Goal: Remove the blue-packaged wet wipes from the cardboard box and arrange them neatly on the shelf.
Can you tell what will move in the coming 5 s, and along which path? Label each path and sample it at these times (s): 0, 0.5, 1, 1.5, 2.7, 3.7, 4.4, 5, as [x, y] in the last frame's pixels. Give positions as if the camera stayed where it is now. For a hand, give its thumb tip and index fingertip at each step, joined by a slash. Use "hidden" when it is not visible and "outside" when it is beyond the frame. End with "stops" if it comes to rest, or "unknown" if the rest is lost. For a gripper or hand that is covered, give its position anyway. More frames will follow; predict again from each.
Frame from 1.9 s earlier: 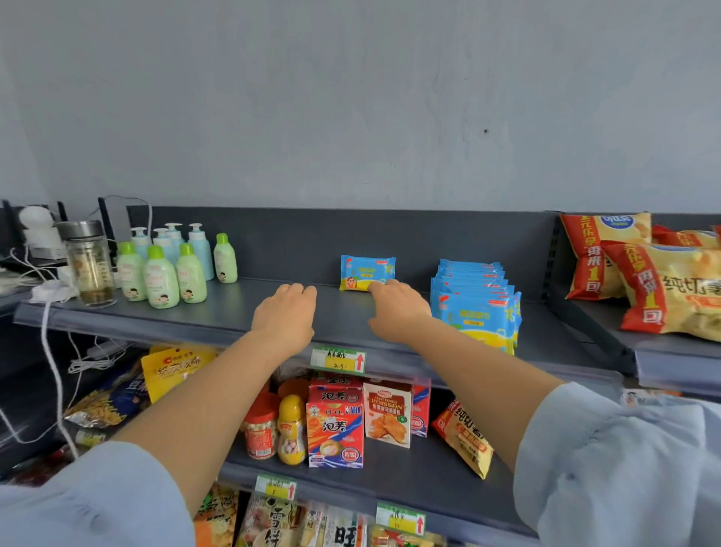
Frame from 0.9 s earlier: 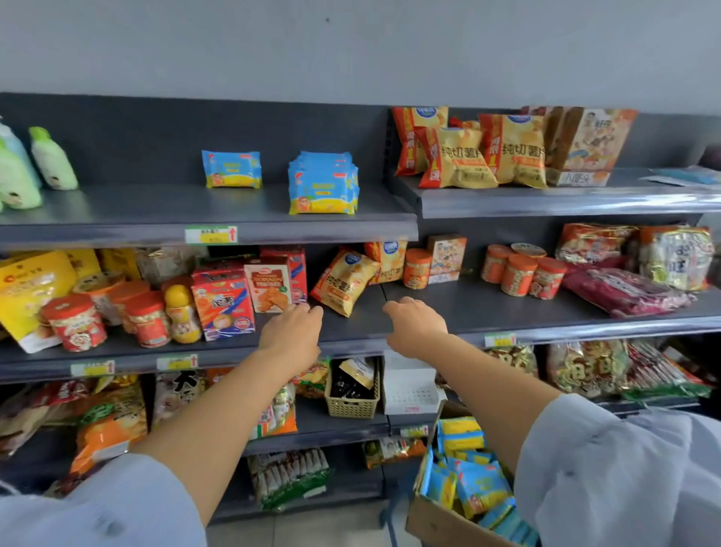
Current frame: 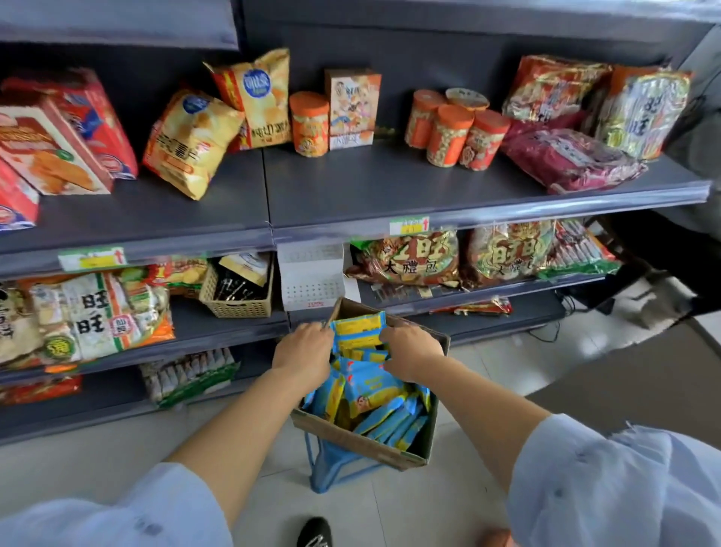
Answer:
blue and yellow wet wipes pack: [370, 387] [371, 383] [365, 378] [351, 361] outside outside outside outside
blue and yellow wet wipes pack: hidden hidden hidden [381, 366] [12, 199] outside outside outside
left hand: [325, 359]/[328, 340] [353, 381]/[354, 366] [354, 375]/[352, 362] [335, 364]/[335, 352] outside outside outside outside
right hand: [388, 357]/[384, 337] [390, 375]/[387, 359] [396, 369]/[384, 353] [386, 358]/[386, 351] [39, 172]/[28, 146] outside outside outside

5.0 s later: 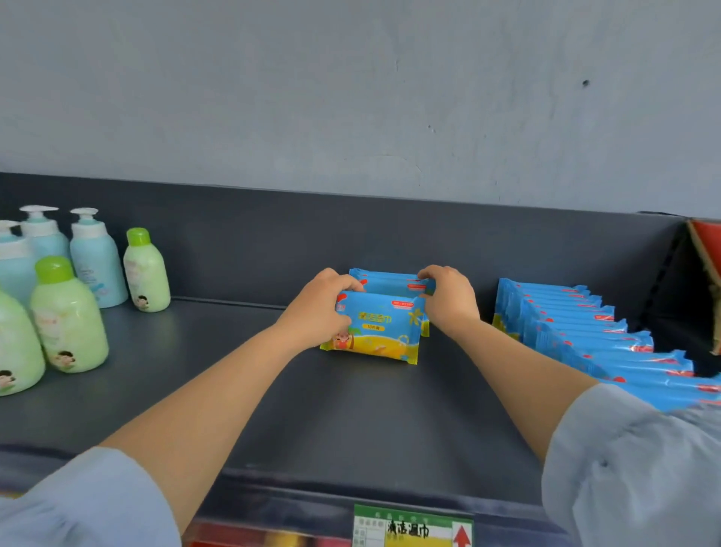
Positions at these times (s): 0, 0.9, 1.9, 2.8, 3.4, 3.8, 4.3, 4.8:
blue and yellow wet wipes pack: [376, 326] [392, 310] stops
left hand: [347, 317]/[362, 291] [362, 310]/[369, 274] [350, 366]/[346, 311] outside unknown
right hand: [429, 293]/[421, 273] [439, 296]/[424, 271] [430, 352]/[419, 310] outside unknown

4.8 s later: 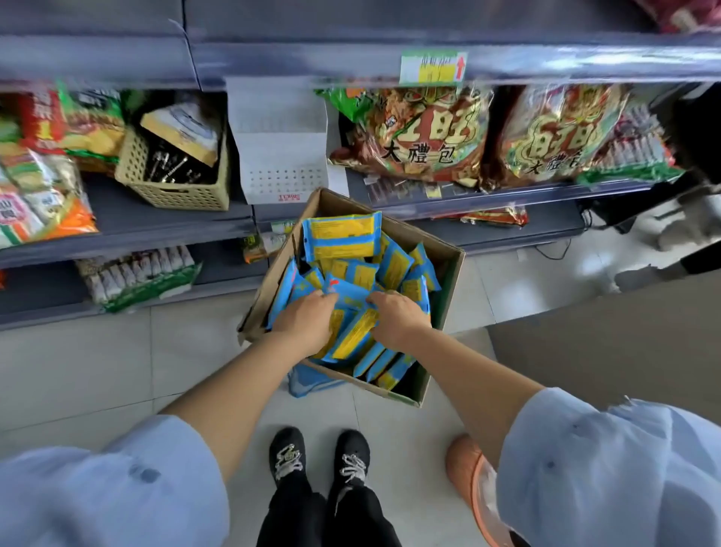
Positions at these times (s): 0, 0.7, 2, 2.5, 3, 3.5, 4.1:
blue and yellow wet wipes pack: [330, 330] [309, 310] [290, 278] outside hidden hidden hidden
blue and yellow wet wipes pack: [356, 334] [361, 307] [379, 320] [196, 212] hidden hidden hidden
left hand: [323, 322]/[335, 292] [328, 236]/[310, 242] [258, 280]/[269, 258] outside unknown
right hand: [380, 323]/[370, 300] [372, 276]/[383, 265] [378, 298]/[366, 277] [199, 170]/[197, 159] unknown

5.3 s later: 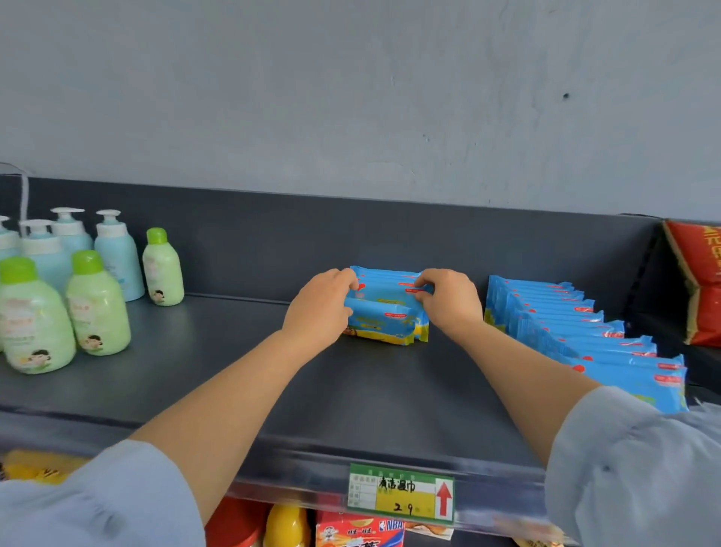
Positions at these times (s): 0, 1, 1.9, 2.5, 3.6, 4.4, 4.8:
blue and yellow wet wipes pack: [380, 321] [390, 314] [383, 298] stops
blue and yellow wet wipes pack: [390, 294] [402, 285] hidden hidden hidden hidden hidden
left hand: [347, 305]/[354, 289] [368, 314]/[371, 280] [350, 369]/[345, 328] outside outside outside outside
right hand: [420, 289]/[417, 283] [438, 296]/[421, 277] [433, 353]/[425, 321] outside/[562, 522] outside outside outside

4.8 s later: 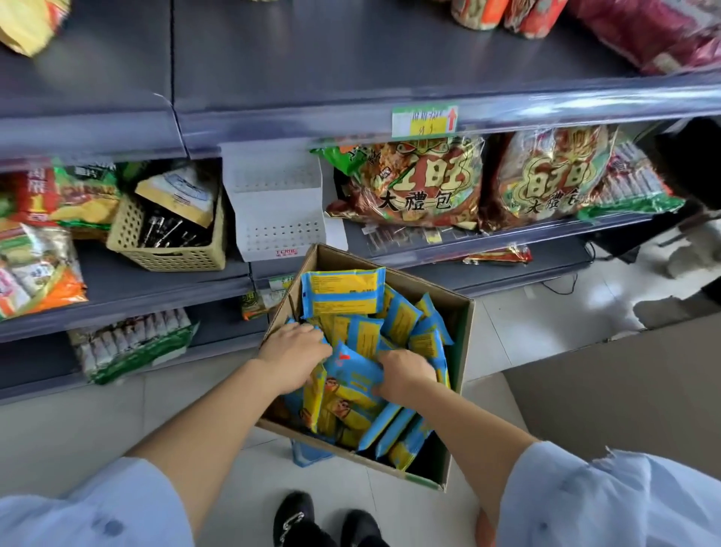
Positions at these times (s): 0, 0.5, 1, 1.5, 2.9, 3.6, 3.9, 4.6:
blue and yellow wet wipes pack: [312, 395] [325, 386] [328, 363] [223, 381] hidden hidden hidden hidden
blue and yellow wet wipes pack: [356, 378] [367, 350] [378, 339] [299, 273] hidden hidden hidden hidden
left hand: [309, 366]/[318, 357] [312, 389]/[320, 356] [320, 329]/[318, 312] [237, 385]/[212, 268] unknown
right hand: [375, 386]/[383, 370] [390, 357]/[388, 340] [388, 321]/[385, 312] [325, 245]/[311, 230] unknown

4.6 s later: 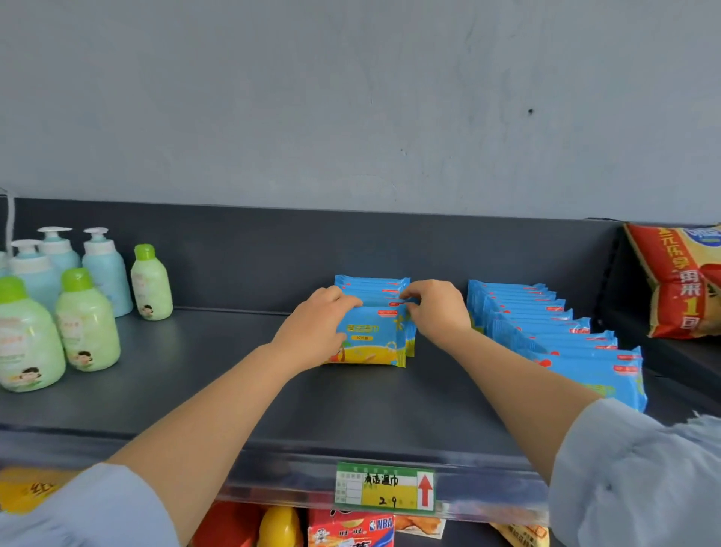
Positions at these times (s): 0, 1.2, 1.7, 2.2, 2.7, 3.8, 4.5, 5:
blue and yellow wet wipes pack: [367, 336] [381, 331] [375, 333] [375, 333] [375, 333] hidden hidden hidden
left hand: [346, 330]/[360, 297] [356, 343]/[365, 305] [359, 412]/[356, 358] outside outside outside outside outside
right hand: [411, 301]/[402, 293] [419, 340]/[409, 296] [452, 393]/[436, 355] outside outside outside outside outside

